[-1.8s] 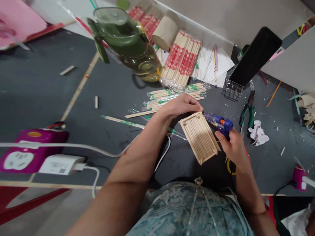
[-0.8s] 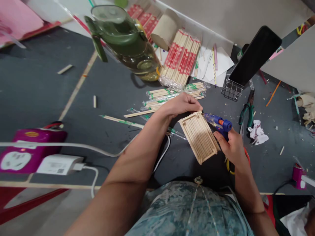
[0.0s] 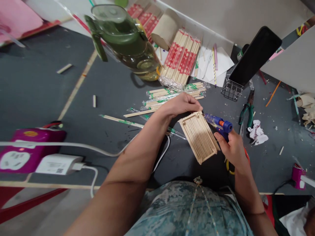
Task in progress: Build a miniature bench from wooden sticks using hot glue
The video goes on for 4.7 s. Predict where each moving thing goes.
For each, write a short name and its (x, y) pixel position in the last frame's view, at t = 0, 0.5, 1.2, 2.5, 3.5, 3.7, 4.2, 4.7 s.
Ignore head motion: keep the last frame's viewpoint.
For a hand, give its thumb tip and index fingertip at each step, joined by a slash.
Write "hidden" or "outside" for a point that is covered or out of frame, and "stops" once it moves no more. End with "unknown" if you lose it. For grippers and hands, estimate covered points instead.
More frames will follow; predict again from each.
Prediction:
blue hot glue gun: (220, 125) (222, 127) (224, 133) (237, 159) (238, 161) (239, 163) stops
right hand: (216, 134)/(215, 128) (217, 137)/(216, 127) (220, 142)/(219, 137) (233, 169)/(231, 164) (233, 170)/(231, 162) (235, 173)/(232, 165) (235, 175)/(233, 166) (237, 173)/(234, 170)

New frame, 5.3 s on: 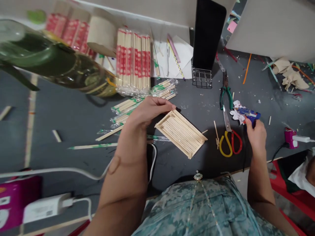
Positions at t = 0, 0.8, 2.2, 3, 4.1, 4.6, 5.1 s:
left hand: (177, 109)/(175, 110) (178, 109)/(175, 110) (176, 111)/(173, 113) (176, 112)/(173, 113) (176, 111)/(173, 114) (176, 108)/(175, 110) (158, 116)/(155, 109)
right hand: (248, 119)/(250, 122) (207, 140)/(206, 142) (207, 140)/(207, 143) (207, 140)/(207, 143) (207, 141)/(207, 144) (209, 140)/(206, 142) (208, 146)/(210, 132)

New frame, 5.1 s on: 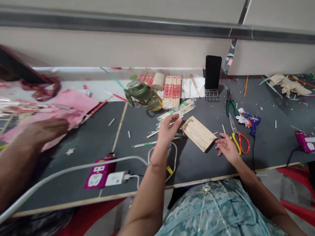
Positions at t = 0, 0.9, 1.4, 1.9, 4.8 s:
miniature wooden stick bench: (198, 133) (190, 132) (199, 130) (198, 133) (200, 123)
left hand: (182, 119)/(180, 116) (179, 143)/(181, 141) (182, 133)/(185, 135) unknown
right hand: (217, 144)/(219, 134) (214, 142)/(213, 130) (215, 137)/(215, 130) (211, 137)/(215, 126) (215, 120)/(214, 122)

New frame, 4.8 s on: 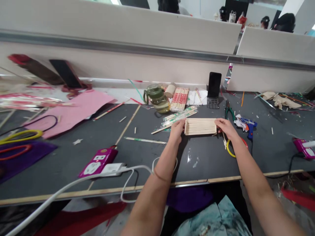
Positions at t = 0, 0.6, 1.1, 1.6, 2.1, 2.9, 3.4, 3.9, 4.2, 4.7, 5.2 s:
right hand: (214, 120)/(214, 124) (214, 119)/(213, 119) (216, 127)/(214, 126) (210, 126)/(208, 127) (209, 125)/(209, 127) (217, 122)/(212, 118) (217, 130)/(216, 125) (219, 121)/(218, 125) (215, 121)/(214, 127) (216, 124)/(218, 126) (215, 125)/(220, 127)

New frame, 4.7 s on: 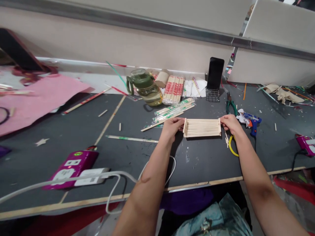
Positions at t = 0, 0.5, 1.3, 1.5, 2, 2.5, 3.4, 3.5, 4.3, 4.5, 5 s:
miniature wooden stick bench: (202, 128) (202, 128) (202, 129) (201, 130) (210, 134) (207, 138) (208, 140) (208, 140) (203, 136) stops
blue hot glue gun: (254, 122) (254, 122) (254, 122) (254, 122) (254, 122) (254, 122) (252, 122) (253, 122) (240, 129) (240, 130) (238, 131)
left hand: (187, 120)/(186, 121) (188, 121)/(186, 124) (188, 121)/(185, 124) (188, 121)/(185, 124) (208, 125)/(210, 123) (215, 129)/(216, 131) (214, 133)/(213, 135) (215, 132)/(213, 135) (211, 126)/(210, 128) stops
right hand: (217, 120)/(219, 122) (215, 121)/(221, 123) (217, 122)/(219, 124) (218, 122)/(219, 123) (219, 128)/(218, 128) (217, 131)/(216, 131) (251, 131)/(254, 129) (251, 130)/(253, 129) (239, 138)/(235, 140) (237, 141)/(233, 144) (234, 141)/(231, 144)

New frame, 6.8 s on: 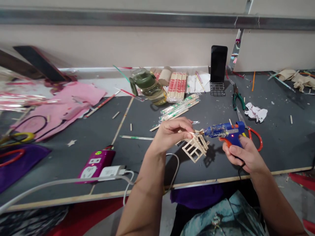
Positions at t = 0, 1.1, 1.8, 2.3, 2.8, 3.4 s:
miniature wooden stick bench: (195, 146) (198, 140) (202, 135) (201, 137) (204, 128) (209, 123)
blue hot glue gun: (229, 132) (235, 128) (240, 126) (234, 126) (270, 118) (267, 116)
left hand: (194, 136)/(192, 134) (200, 131)/(199, 118) (206, 126)/(204, 116) (205, 128)/(202, 117) (216, 118)/(217, 112) (212, 113)/(214, 111)
right hand: (229, 147)/(227, 149) (235, 143)/(229, 140) (237, 140)/(235, 140) (233, 139)/(228, 136) (269, 125)/(263, 122) (268, 121)/(269, 127)

